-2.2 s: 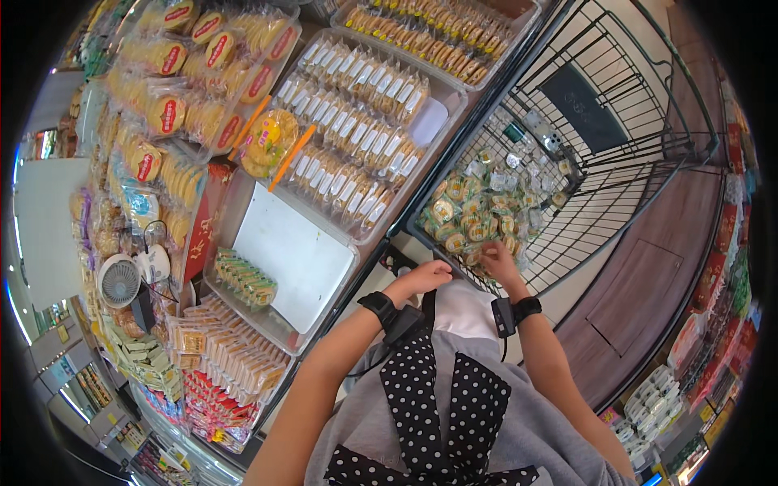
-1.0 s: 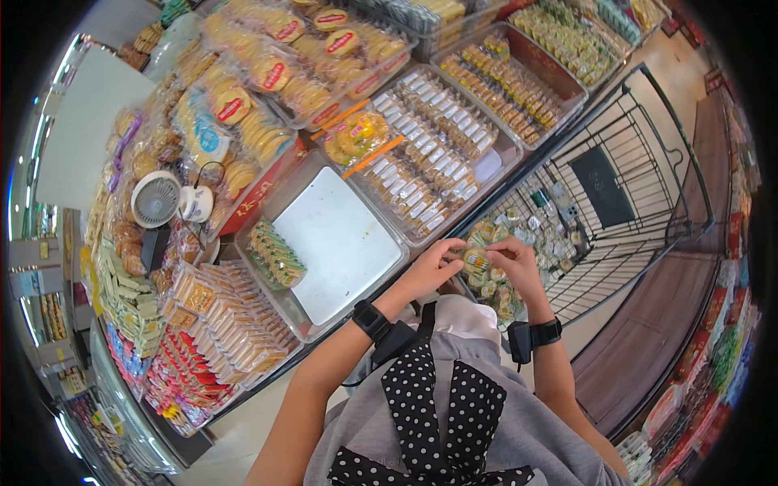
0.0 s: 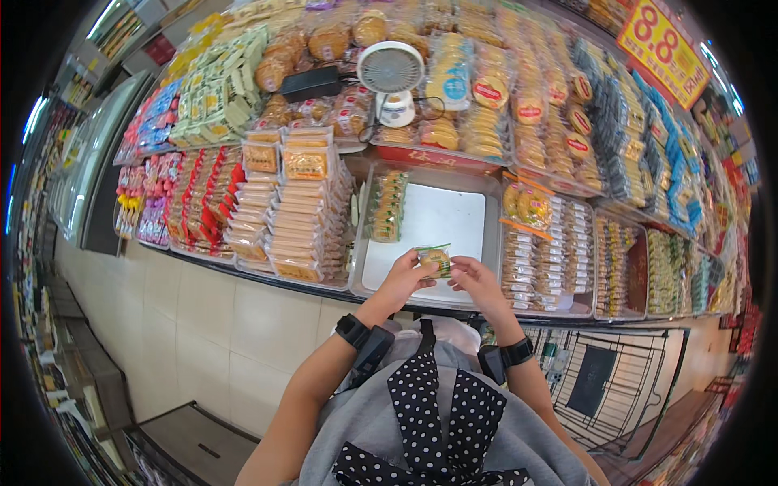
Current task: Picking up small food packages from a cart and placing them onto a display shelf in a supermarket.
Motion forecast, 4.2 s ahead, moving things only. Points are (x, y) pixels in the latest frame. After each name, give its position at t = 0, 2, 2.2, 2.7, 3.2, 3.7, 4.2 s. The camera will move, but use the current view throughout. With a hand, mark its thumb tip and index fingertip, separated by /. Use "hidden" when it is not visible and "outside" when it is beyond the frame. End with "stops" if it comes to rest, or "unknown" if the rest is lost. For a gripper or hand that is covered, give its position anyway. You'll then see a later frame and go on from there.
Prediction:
small green-wrapped round pastry: (434, 262) (384, 240) stops
left hand: (436, 265)/(436, 256) (394, 264)/(378, 251) (392, 268)/(379, 252) (450, 289)/(453, 285) (494, 345)/(494, 344) (476, 356)/(480, 351) (467, 350)/(469, 340)
right hand: (456, 270)/(455, 262) (409, 252)/(410, 234) (428, 255)/(428, 238) (482, 286)/(482, 277) (508, 358)/(513, 352) (475, 372)/(494, 367) (469, 365)/(495, 359)

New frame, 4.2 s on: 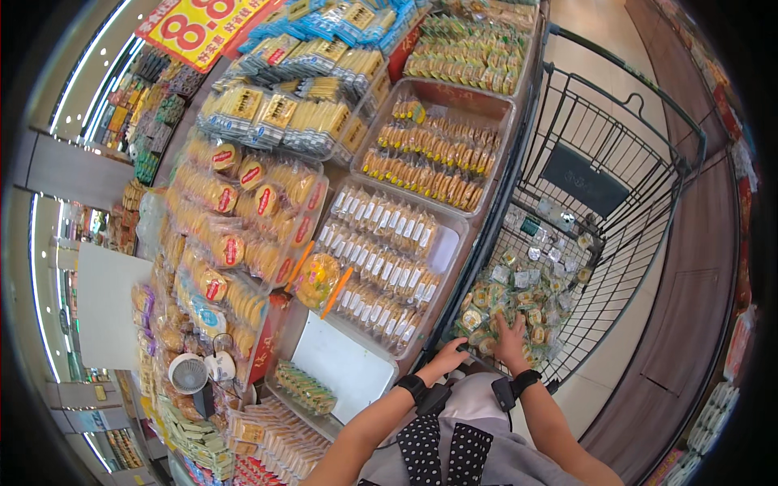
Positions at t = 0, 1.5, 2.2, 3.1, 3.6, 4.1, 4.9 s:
small green-wrapped round pastry: (507, 322) (363, 387) (336, 419) (335, 407) stops
left hand: (469, 354)/(465, 339) (383, 382)/(384, 383) (359, 413)/(353, 413) (362, 399)/(366, 396) (364, 398)/(363, 393) (368, 393)/(368, 387) (457, 373)/(461, 364)
right hand: (493, 346)/(500, 316) (405, 356)/(401, 352) (357, 392)/(354, 388) (355, 392)/(354, 387) (350, 385)/(346, 378) (380, 347)/(378, 345) (501, 339)/(503, 322)

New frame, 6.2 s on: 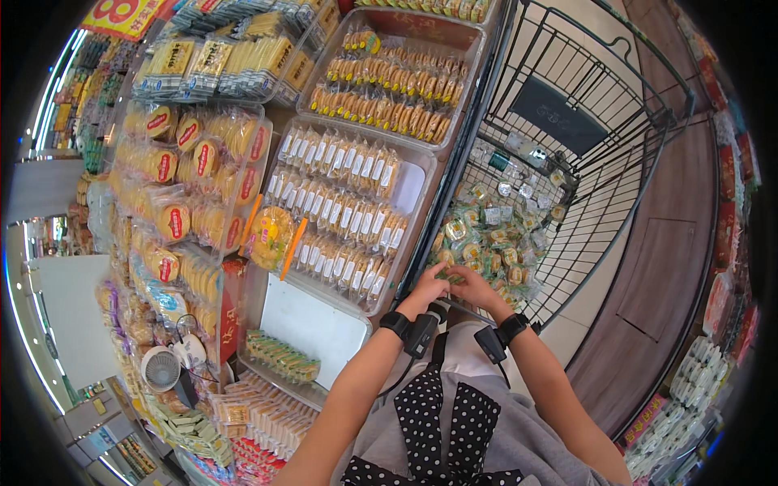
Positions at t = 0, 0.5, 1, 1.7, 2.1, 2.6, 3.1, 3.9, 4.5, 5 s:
small green-wrapped round pastry: (451, 276) (462, 262) (423, 296) (342, 373) (331, 391) (318, 398) (314, 383) (316, 361) (315, 367) (314, 373)
left hand: (450, 286)/(447, 264) (456, 293)/(456, 270) (420, 314)/(422, 305) (334, 367)/(348, 351) (330, 385)/(338, 370) (322, 390)/(330, 374) (320, 379)/(319, 368) (331, 350)/(338, 350) (332, 350)/(333, 346) (328, 352)/(332, 343)
right hand: (449, 289)/(448, 273) (473, 262)/(469, 265) (443, 283)/(428, 276) (363, 349)/(364, 346) (347, 361)/(354, 358) (329, 365)/(340, 362) (324, 355)/(329, 346) (331, 339)/(325, 334) (332, 346)/(321, 339) (332, 341)/(326, 335)

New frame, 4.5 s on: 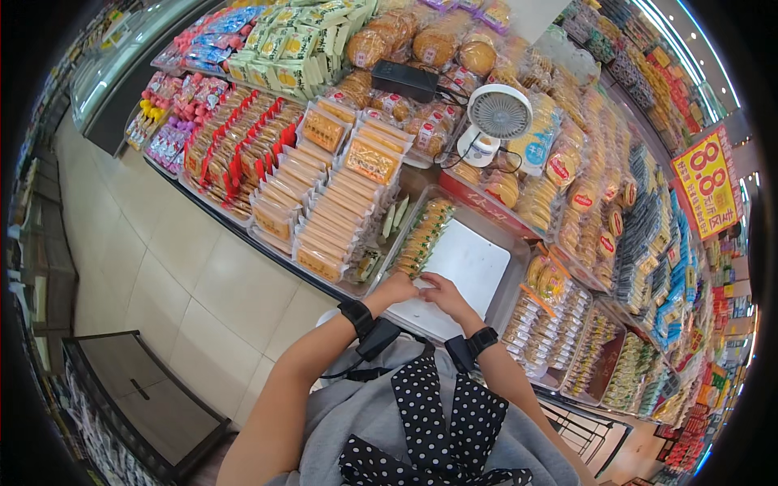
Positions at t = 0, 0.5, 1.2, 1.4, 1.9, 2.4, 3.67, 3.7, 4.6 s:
small green-wrapped round pastry: hidden hidden hidden hidden (444, 399) (459, 405) (437, 318) (436, 317) (413, 292)
left hand: (415, 290)/(411, 286) (440, 304)/(441, 303) (458, 398)/(455, 397) (441, 395)/(442, 390) (431, 393)/(437, 388) (449, 398)/(458, 383) (430, 322)/(430, 305) (429, 321)/(428, 304) (405, 308)/(408, 296)
right hand: (422, 292)/(421, 275) (455, 313)/(452, 301) (473, 419)/(478, 414) (452, 423)/(460, 418) (434, 401)/(441, 397) (459, 410)/(458, 404) (445, 329)/(448, 335) (444, 328)/(446, 334) (417, 292)/(422, 291)

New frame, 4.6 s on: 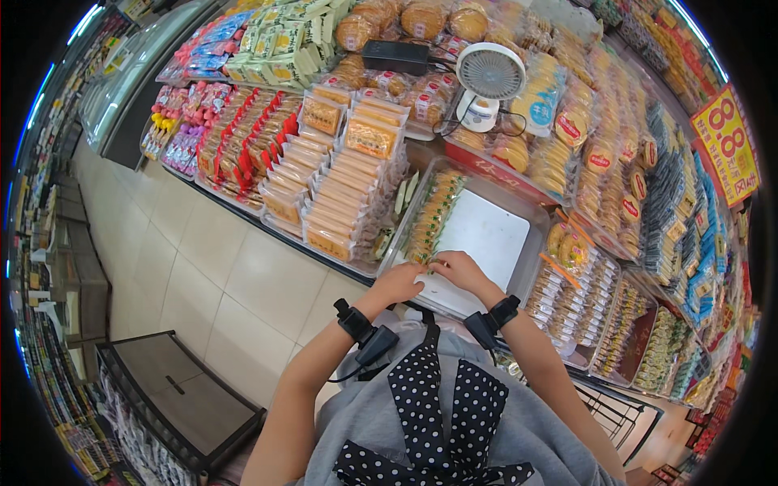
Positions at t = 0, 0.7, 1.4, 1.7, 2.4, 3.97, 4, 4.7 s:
small green-wrapped round pastry: (428, 267) (425, 262) (415, 255) stops
small green-wrapped round pastry: hidden hidden hidden hidden (472, 395) (485, 376) (487, 377) (471, 312)
left hand: (422, 284)/(425, 272) (424, 277)/(416, 263) (442, 290)/(443, 280) (483, 338)/(484, 335) (459, 367)/(461, 364) (482, 376)/(488, 370) (485, 375)/(486, 371) (458, 303)/(461, 301)
right hand: (433, 267)/(439, 267) (429, 269)/(428, 250) (483, 289)/(484, 274) (523, 345)/(526, 335) (468, 399)/(473, 393) (486, 385)/(490, 380) (489, 385)/(494, 380) (482, 324)/(480, 316)

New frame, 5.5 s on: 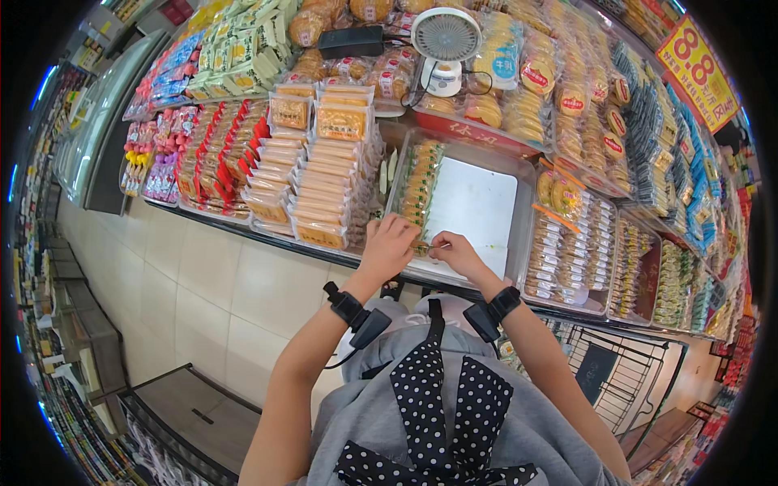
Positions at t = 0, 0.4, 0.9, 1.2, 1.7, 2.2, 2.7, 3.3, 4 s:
small green-wrapped round pastry: (422, 247) (422, 238) (424, 231) (423, 231) (418, 240) (413, 249) stops
left hand: (410, 250)/(418, 231) (410, 231)/(420, 220) (407, 233)/(421, 213) (407, 230)/(417, 215) (422, 242)/(437, 221) (486, 295)/(492, 294) (489, 345)/(494, 342) (480, 336)/(482, 325) (509, 342)/(507, 339)
right hand: (431, 253)/(434, 250) (428, 247)/(432, 235) (425, 243)/(427, 219) (423, 247)/(425, 223) (448, 247)/(451, 226) (548, 312)/(549, 305) (509, 378)/(511, 373) (491, 348)/(501, 351) (516, 357)/(514, 356)

